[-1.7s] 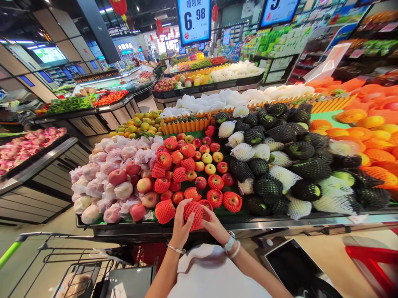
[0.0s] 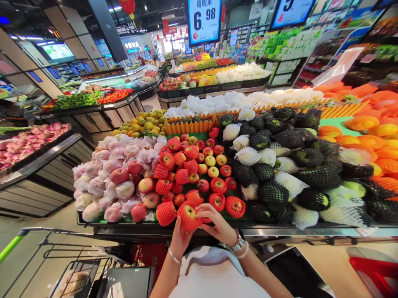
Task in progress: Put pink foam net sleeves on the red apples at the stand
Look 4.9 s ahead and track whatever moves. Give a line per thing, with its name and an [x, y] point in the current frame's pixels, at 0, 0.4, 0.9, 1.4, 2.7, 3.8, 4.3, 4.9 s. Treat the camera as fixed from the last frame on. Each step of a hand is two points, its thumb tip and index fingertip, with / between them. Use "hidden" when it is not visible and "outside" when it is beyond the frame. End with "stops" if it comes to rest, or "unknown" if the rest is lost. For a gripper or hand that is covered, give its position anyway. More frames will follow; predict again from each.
red-yellow apple: [189, 216] [193, 209] [189, 208] [205, 207] [193, 218] [202, 223] [211, 222] [222, 225]
pink foam net sleeve: [188, 219] [192, 212] [188, 210] [205, 211] [193, 221] [202, 225] [209, 224] [220, 226]
left hand: [179, 214]/[188, 210] [184, 214]/[191, 206] [192, 218]/[174, 207] [184, 217]/[183, 200] [182, 219]/[187, 203] [214, 234]/[194, 211] [222, 228]/[212, 208] [230, 234]/[221, 213]
right hand: [200, 224]/[196, 217] [193, 224]/[194, 199] [200, 217]/[193, 199] [210, 204]/[205, 191] [190, 224]/[187, 207] [221, 213]/[199, 209] [233, 218]/[217, 216] [241, 216]/[226, 209]

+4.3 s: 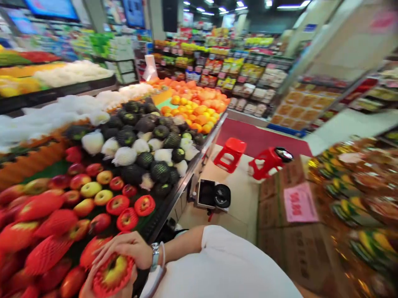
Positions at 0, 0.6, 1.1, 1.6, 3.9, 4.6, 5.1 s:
red-yellow apple: [114, 272] [131, 254] [103, 278] [103, 237] [85, 248] stops
pink foam net sleeve: [114, 276] [130, 257] [103, 281] [102, 241] [83, 250] stops
left hand: [132, 258]/[98, 262] [142, 252]/[115, 251] [121, 267]/[77, 279] [111, 238]/[72, 240] outside outside outside
right hand: [115, 252]/[102, 269] [130, 234]/[112, 245] [135, 212]/[119, 210] [90, 240]/[87, 220] [89, 250]/[86, 239] [82, 297]/outside [93, 289]/[83, 275]

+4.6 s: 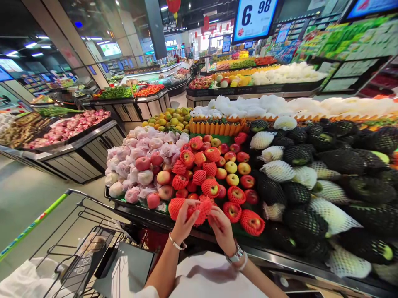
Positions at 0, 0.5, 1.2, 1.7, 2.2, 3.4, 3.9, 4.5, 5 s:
pink foam net sleeve: [201, 210] [207, 224] [203, 234] [206, 236] [200, 237] [208, 232] [212, 235] [196, 233] [192, 210]
left hand: [197, 209]/[195, 209] [203, 210]/[201, 212] [194, 224]/[197, 225] [201, 227]/[203, 229] [202, 219]/[201, 224] [200, 222]/[202, 221] [203, 232]/[208, 229] [182, 222]/[188, 218] [188, 214]/[185, 209]
right hand: [209, 217]/[204, 215] [212, 220]/[211, 205] [209, 221]/[205, 216] [210, 223]/[206, 218] [216, 214]/[198, 205] [216, 221]/[213, 218] [214, 220]/[209, 229] [201, 226]/[196, 217] [249, 212]/[245, 206]

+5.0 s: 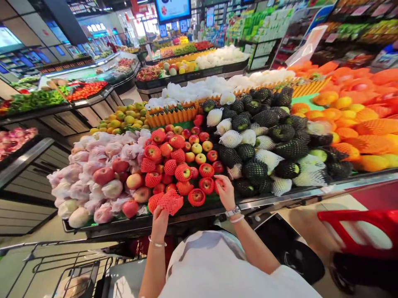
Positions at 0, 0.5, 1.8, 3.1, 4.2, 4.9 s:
pink foam net sleeve: [170, 202] [159, 209] [176, 218] [174, 209] [190, 204] [180, 210]
dark red apple: [218, 167] hidden [190, 195] [186, 204] [192, 204] [181, 210]
left hand: [167, 207]/[164, 204] [158, 212]/[156, 206] [179, 225]/[176, 234] [174, 215]/[177, 202] [173, 206]/[175, 192] [170, 203]/[176, 196]
right hand: [217, 182]/[213, 178] [216, 171]/[214, 162] [193, 194]/[192, 186] [187, 205]/[185, 196] [195, 212]/[197, 193] [182, 219]/[178, 196]

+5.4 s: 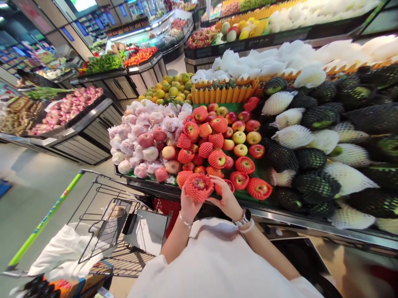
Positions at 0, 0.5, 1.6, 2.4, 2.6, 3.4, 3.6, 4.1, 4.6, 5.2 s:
pink foam net sleeve: [198, 188] [201, 189] [208, 184] [219, 182] [226, 183] [264, 205] [255, 207] [234, 191] [250, 201] [248, 195]
dark red apple: [199, 185] [202, 187] [208, 183] [219, 182] [226, 183] [264, 205] [254, 207] [232, 190] [250, 201] [247, 195]
left hand: [190, 183]/[197, 178] [186, 179]/[200, 175] [196, 188]/[199, 174] [210, 176]/[217, 174] [219, 178]/[221, 173] [262, 216]/[260, 183] [238, 196]/[252, 188] [219, 177]/[234, 178] [253, 192]/[249, 180] [249, 192]/[243, 174]
right hand: [206, 198]/[209, 180] [203, 204]/[213, 172] [202, 199]/[213, 168] [231, 181]/[228, 175] [247, 178]/[245, 166] [288, 204]/[260, 188] [280, 220]/[260, 190] [282, 210]/[277, 184] [265, 198]/[257, 190] [264, 199]/[258, 184]

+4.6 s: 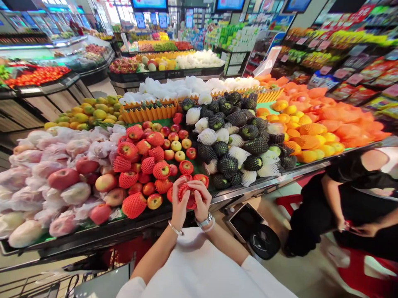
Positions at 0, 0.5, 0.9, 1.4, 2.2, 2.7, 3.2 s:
pink foam net sleeve: [188, 196] [187, 192] [187, 194] [182, 186] [186, 185] [165, 197] [165, 203]
dark red apple: [188, 196] [186, 193] [187, 195] [182, 186] [187, 184] [165, 197] [165, 203]
left hand: [189, 188]/[185, 179] [186, 189]/[181, 177] [185, 187]/[184, 182] [184, 184]/[181, 178] [180, 195]/[173, 175] [159, 196]/[161, 186] [151, 205]/[163, 192]
right hand: [196, 189]/[189, 185] [197, 189]/[190, 180] [198, 186]/[187, 181] [191, 193]/[185, 181] [193, 176]/[186, 175] [176, 191]/[167, 185] [174, 191]/[160, 189]

